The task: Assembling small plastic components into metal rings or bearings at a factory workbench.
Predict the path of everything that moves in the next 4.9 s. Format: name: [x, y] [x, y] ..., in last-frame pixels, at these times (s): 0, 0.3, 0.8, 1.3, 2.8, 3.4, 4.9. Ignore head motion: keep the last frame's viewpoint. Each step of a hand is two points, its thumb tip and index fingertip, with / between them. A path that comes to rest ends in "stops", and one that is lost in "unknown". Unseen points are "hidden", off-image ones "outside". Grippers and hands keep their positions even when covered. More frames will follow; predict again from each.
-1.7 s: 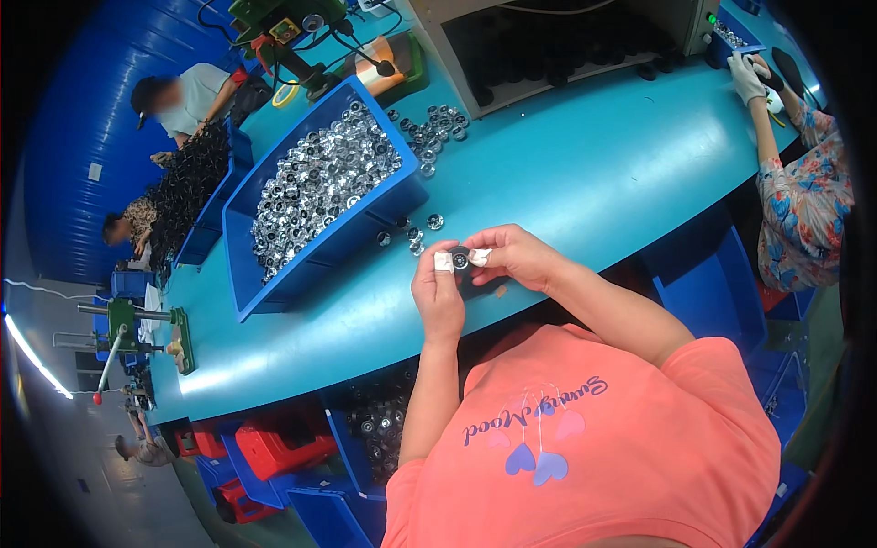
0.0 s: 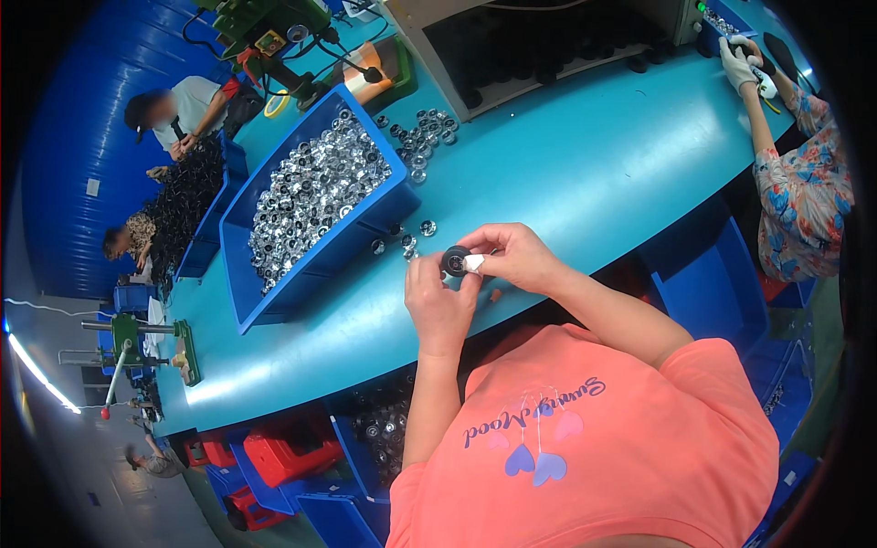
black wheel with chrome hub: [455, 262] [411, 347] hidden hidden hidden hidden hidden
black rubber ring: hidden hidden hidden hidden hidden [504, 152] [450, 211]
bunch of black rubber rings: hidden hidden hidden hidden [502, 123] [524, 123] [524, 123]
left hand: [470, 271]/[450, 263] [432, 311]/[411, 301] [487, 290]/[482, 271] [531, 235]/[532, 229] [535, 224]/[537, 216] [495, 199]/[478, 174] [420, 213]/[443, 194]
right hand: [466, 264]/[457, 251] [482, 229]/[477, 226] [520, 84]/[525, 57] [466, 15]/outside [510, 123]/[494, 98] [520, 168]/[502, 126] [475, 168]/[464, 163]

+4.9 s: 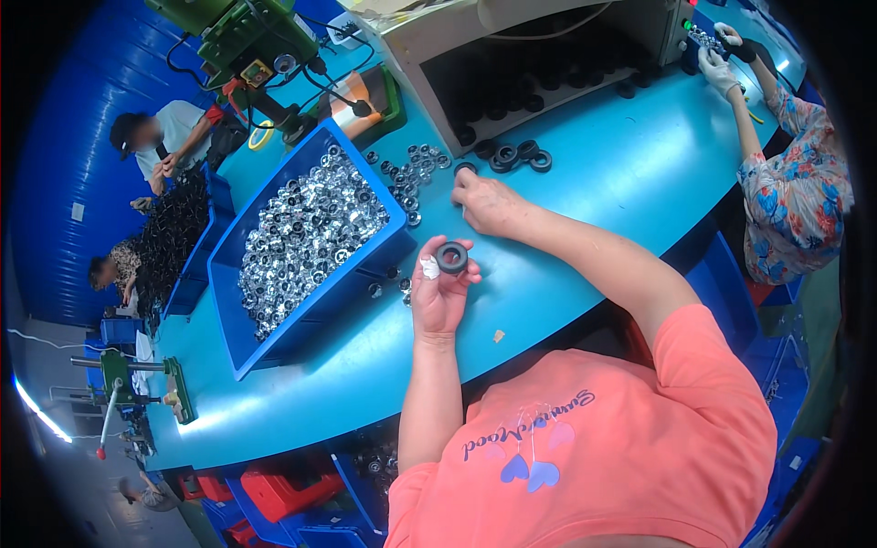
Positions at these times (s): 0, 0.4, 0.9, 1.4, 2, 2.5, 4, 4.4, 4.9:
chrome hub: hidden hidden hidden [473, 240] [467, 230] [466, 221] [461, 254] hidden hidden
left hand: [421, 259]/[442, 239] [413, 254]/[444, 256] [418, 250]/[454, 253] [463, 257]/[443, 234] [472, 258]/[446, 232] [440, 271]/[442, 232] [457, 254]/[447, 251] [469, 257]/[462, 252] [467, 259]/[462, 259]
right hand: [470, 207]/[458, 202] [481, 214]/[471, 209] [467, 250]/[459, 254] [468, 245]/[464, 251] [471, 232]/[448, 226] [468, 229]/[446, 213] [469, 257]/[456, 253] [468, 249]/[466, 253] [470, 252]/[467, 253]

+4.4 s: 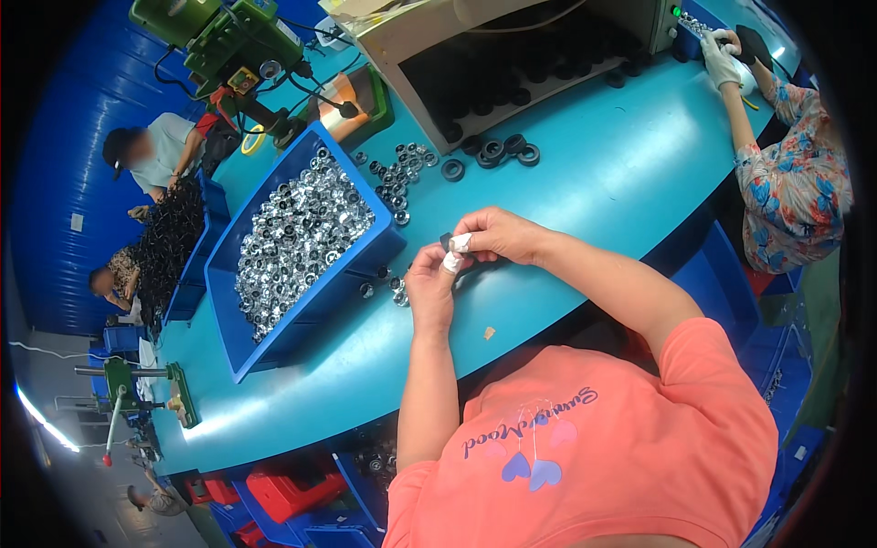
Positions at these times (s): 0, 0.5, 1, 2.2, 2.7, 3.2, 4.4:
black rubber ring: [448, 242] [445, 244] [446, 244] [439, 242] [436, 252] [434, 253] [445, 249]
chrome hub: hidden hidden hidden [453, 241] [438, 252] [435, 254] [447, 249]
left hand: [457, 255]/[451, 250] [455, 257]/[451, 257] [448, 255]/[450, 253] [435, 253]/[432, 234] [439, 252]/[437, 243] [430, 251]/[427, 241] [464, 259]/[440, 232]
right hand: [455, 247]/[454, 251] [457, 250]/[455, 251] [456, 256]/[455, 255] [458, 251]/[447, 232] [460, 262]/[440, 238] [457, 267]/[435, 245] [458, 249]/[449, 239]

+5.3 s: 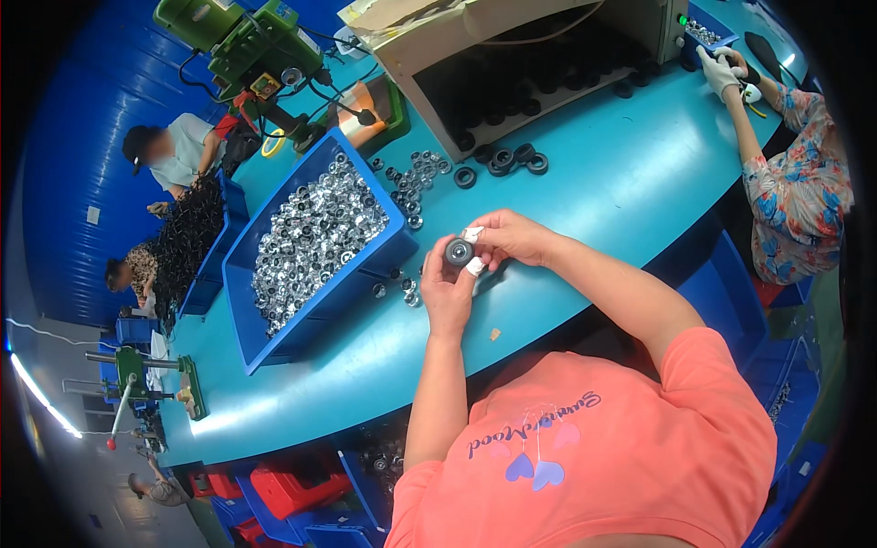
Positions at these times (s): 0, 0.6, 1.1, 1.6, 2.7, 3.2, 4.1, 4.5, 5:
black rubber ring: [465, 178] [465, 178] [465, 178] [465, 178] [465, 178] [466, 176] [429, 327] [439, 318] [442, 311]
chrome hub: hidden hidden hidden hidden hidden [429, 270] [432, 269] [454, 262] [461, 298]
left hand: [475, 262]/[453, 237] [465, 260]/[456, 240] [479, 262]/[458, 237] [466, 264]/[445, 243] [472, 271]/[452, 254] [413, 467]/[395, 450] [451, 339]/[421, 312] [460, 332]/[430, 303] [465, 323]/[441, 294]
right hand: [466, 237]/[463, 246] [467, 247]/[456, 246] [465, 241]/[457, 245] [467, 260]/[454, 250] [470, 241]/[462, 243] [480, 189]/[474, 179] [446, 280]/[425, 267] [457, 275]/[443, 264] [465, 315]/[449, 301]

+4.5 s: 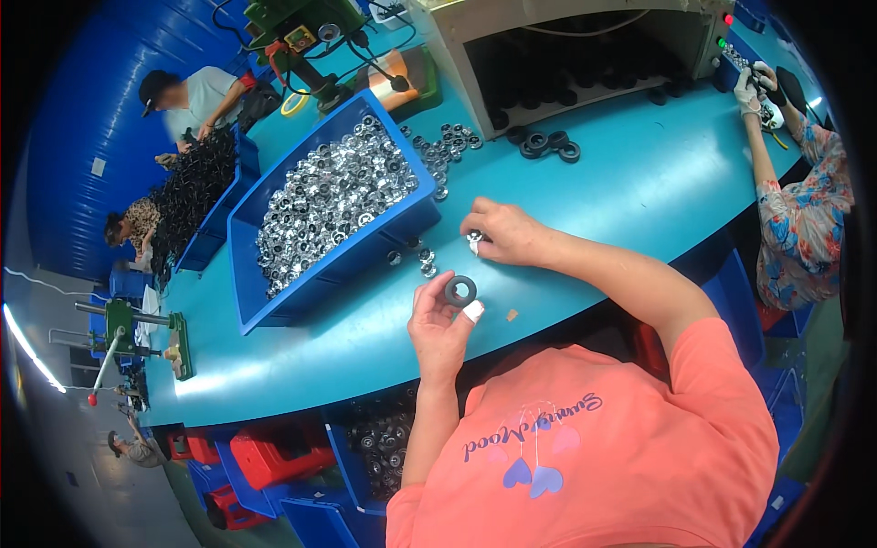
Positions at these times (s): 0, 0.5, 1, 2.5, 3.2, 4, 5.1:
black rubber ring: [460, 290] [465, 283] [472, 296] [483, 292] [468, 292] [467, 281] [472, 277]
chrome hub: [474, 238] [480, 275] [494, 265] [486, 294] [468, 294] [466, 282] [471, 276]
left hand: [478, 308]/[450, 274] [485, 299]/[462, 267] [479, 321]/[469, 273] [485, 314]/[487, 274] [473, 296]/[469, 275] [466, 278]/[466, 264] [488, 288]/[466, 258]
right hand: [478, 251]/[466, 238] [487, 291]/[471, 274] [498, 287]/[481, 259] [500, 302]/[485, 288] [486, 303]/[470, 285] [485, 284]/[469, 271] [476, 279]/[472, 271]

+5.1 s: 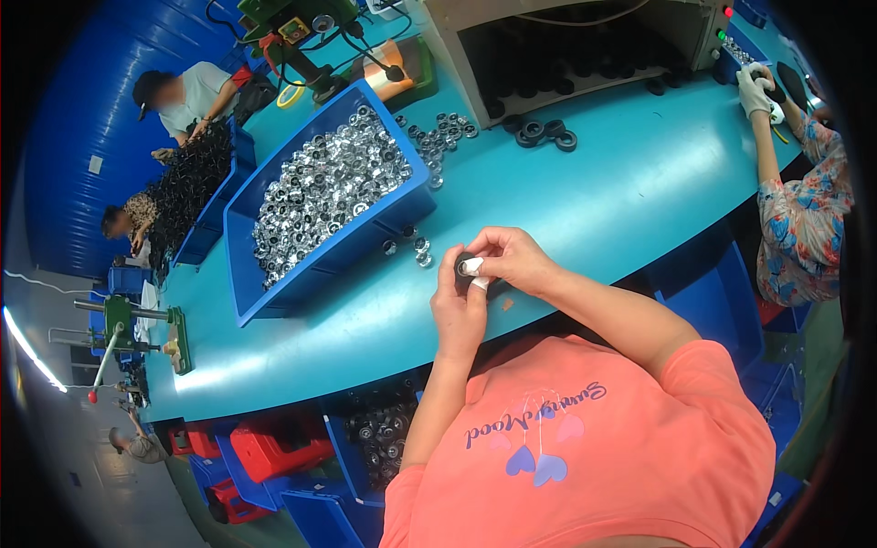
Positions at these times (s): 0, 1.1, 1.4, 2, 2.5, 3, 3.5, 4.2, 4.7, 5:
black rubber ring: [532, 130] [532, 130] [532, 130] [503, 162] [434, 283] [439, 321] [441, 292] stops
small bunch of chrome hubs: [415, 247] [415, 247] [415, 247] [415, 247] [415, 247] [403, 257] [463, 158] hidden hidden hidden
left hand: [483, 277]/[461, 247] [477, 284]/[452, 253] [416, 409]/[405, 376] [465, 294]/[453, 268] [456, 287]/[431, 261] [455, 327]/[430, 300] [460, 300]/[440, 273] [468, 295]/[453, 272] stops
right hand: [471, 268]/[467, 260] [471, 264]/[457, 262] [496, 231]/[488, 217] [516, 183]/[513, 154] [478, 275]/[446, 251] [416, 279]/[403, 270] [454, 170]/[441, 163] [351, 200]/[320, 175] [357, 196]/[330, 178] [355, 191]/[337, 180]

